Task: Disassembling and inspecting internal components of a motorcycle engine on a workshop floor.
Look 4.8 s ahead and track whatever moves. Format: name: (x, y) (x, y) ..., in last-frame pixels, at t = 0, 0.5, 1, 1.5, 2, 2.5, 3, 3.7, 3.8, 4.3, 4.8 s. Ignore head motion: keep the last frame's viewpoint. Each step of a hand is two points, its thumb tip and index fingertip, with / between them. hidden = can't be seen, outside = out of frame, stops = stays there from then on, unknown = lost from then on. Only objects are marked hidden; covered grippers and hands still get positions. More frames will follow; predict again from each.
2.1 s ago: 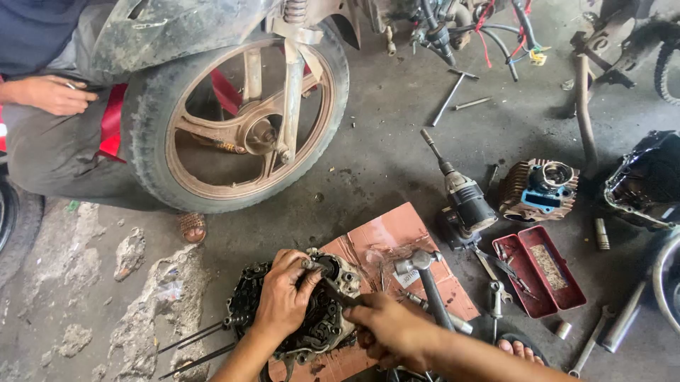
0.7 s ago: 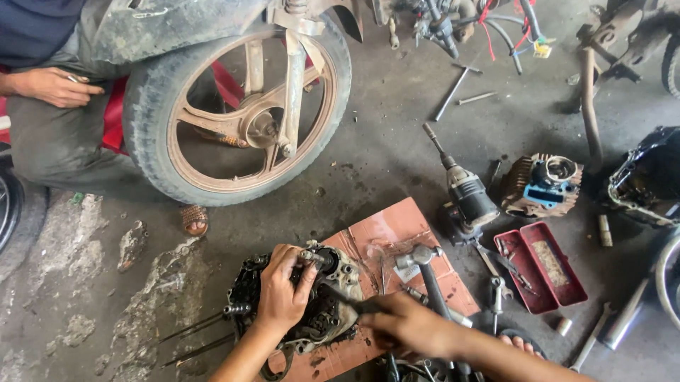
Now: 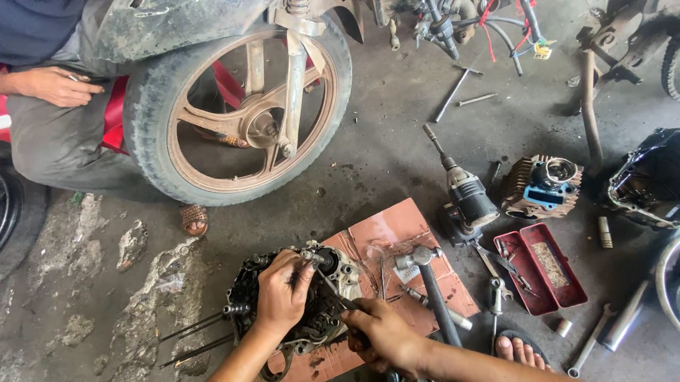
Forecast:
dark-handled snap ring pliers: (345, 302) (345, 301) (353, 301) (354, 303) (347, 309) (349, 306) (355, 302) (360, 294) (362, 296) (365, 291) (358, 300)
left hand: (314, 264)/(310, 272) (315, 266)/(315, 275) (313, 267)/(319, 276) (310, 269)/(309, 272) (320, 291)/(319, 283) (322, 287)/(320, 283) (327, 286)/(332, 261) (333, 280)/(331, 260) (332, 278)/(330, 259) (333, 279)/(330, 259) (330, 284)/(327, 276)
right hand: (348, 317)/(346, 325) (354, 313)/(353, 320) (364, 311)/(371, 320) (370, 316)/(370, 330) (372, 347)/(336, 336) (369, 333)/(338, 332) (359, 300)/(347, 333) (369, 289)/(365, 317) (372, 285)/(368, 314) (369, 293)/(371, 312) (377, 326)/(349, 325)

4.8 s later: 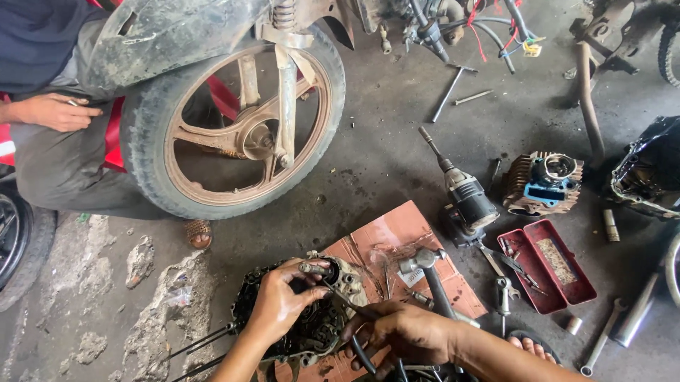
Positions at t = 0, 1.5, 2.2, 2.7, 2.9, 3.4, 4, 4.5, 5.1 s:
dark-handled snap ring pliers: (355, 311) (363, 305) (366, 303) (365, 304) (365, 304) (365, 306) (369, 299) (365, 321) (367, 313)
left hand: (327, 295)/(324, 287) (329, 290)/(329, 271) (325, 295)/(322, 281) (328, 290)/(328, 273) (328, 290)/(329, 273) (327, 295)/(322, 279) (326, 308)/(314, 275) (324, 309)/(322, 278) (329, 288)/(323, 282)
right hand: (374, 336)/(347, 337) (376, 317)/(360, 335) (380, 315)/(368, 331) (383, 315)/(368, 329) (383, 315)/(368, 331) (386, 316)/(371, 329) (388, 322)/(381, 312) (375, 325)/(371, 334) (390, 282)/(353, 312)

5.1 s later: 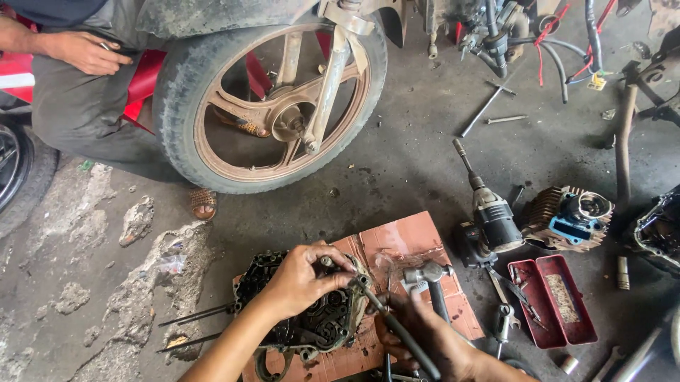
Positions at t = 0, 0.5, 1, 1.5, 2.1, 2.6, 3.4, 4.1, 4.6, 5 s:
dark-handled snap ring pliers: (387, 315) (389, 294) (384, 282) (384, 277) (385, 275) (384, 277) (381, 279) stops
left hand: (352, 283)/(346, 276) (342, 253)/(344, 250) (327, 251)/(332, 264) stops
right hand: (417, 289)/(369, 311) (403, 333)/(393, 292) (394, 314)/(389, 276) (398, 304)/(393, 272) (408, 294)/(399, 270) (403, 296)/(397, 274) (399, 297)/(395, 276) (398, 300)/(395, 285) (394, 302)/(392, 283) (399, 295)/(395, 278)

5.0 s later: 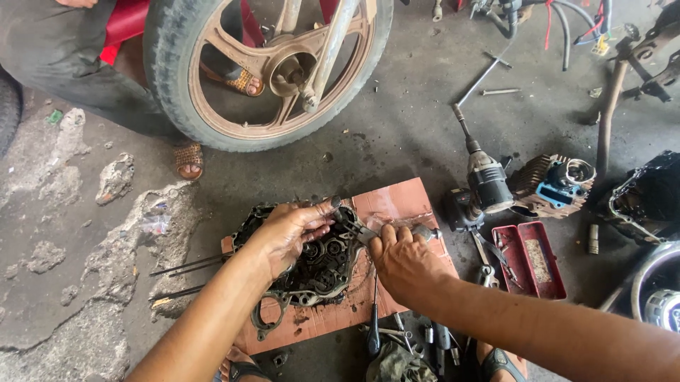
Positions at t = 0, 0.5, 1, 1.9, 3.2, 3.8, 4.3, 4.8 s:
right hand: (393, 255)/(390, 238) (391, 257)/(389, 246) (387, 256)/(387, 245) (388, 257)/(387, 244) (377, 273)/(380, 246) (380, 280)/(382, 259) stops

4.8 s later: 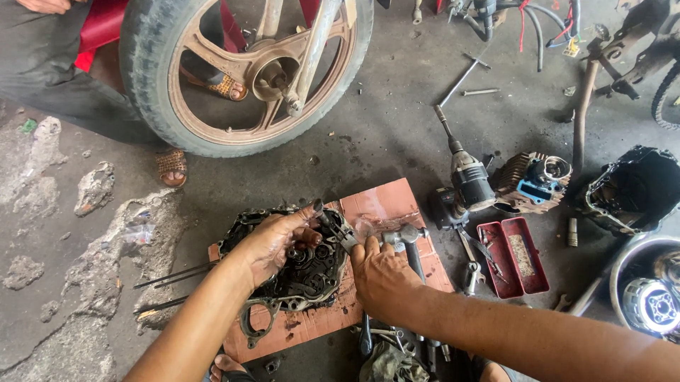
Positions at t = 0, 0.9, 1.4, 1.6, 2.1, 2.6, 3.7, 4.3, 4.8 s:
dark-handled snap ring pliers: (354, 245) (353, 245) (352, 247) (352, 249) (382, 253) (388, 260) (369, 251) (363, 249) (365, 245)
left hand: (312, 211)/(318, 225) (314, 210)/(323, 222) (312, 211)/(322, 224) (313, 209)/(324, 222) (300, 221)/(306, 220) (302, 230)/(304, 220) (313, 231)/(324, 214) (328, 226)/(330, 212) (345, 228)/(343, 212)
right hand: (366, 279)/(369, 259) (370, 271)/(368, 258) (359, 286)/(362, 261) (357, 295)/(358, 265) (386, 296)/(388, 261) (398, 303)/(394, 267) (382, 290)/(373, 249) (375, 285)/(374, 250) (381, 277)/(373, 242)

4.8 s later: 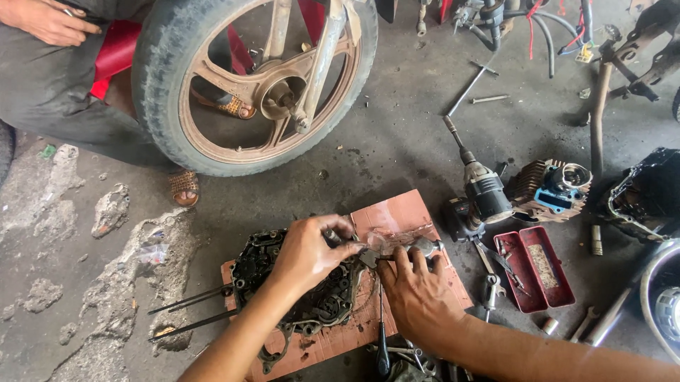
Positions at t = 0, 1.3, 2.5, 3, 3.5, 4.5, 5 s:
dark-handled snap ring pliers: (377, 262) (379, 259) (362, 263) (375, 256) (373, 256) (370, 263) (365, 264)
left hand: (356, 247)/(354, 230) (338, 223)/(340, 234) (339, 224)/(341, 231) (341, 223)/(339, 241) (325, 254)/(326, 247) (321, 254)/(319, 238) (316, 246)/(322, 237)
right hand: (395, 294)/(385, 258) (400, 272)/(374, 243) (368, 287)/(355, 246) (390, 273)/(372, 235) (391, 272)/(367, 236) (381, 292)/(374, 243) (376, 294)/(381, 236)

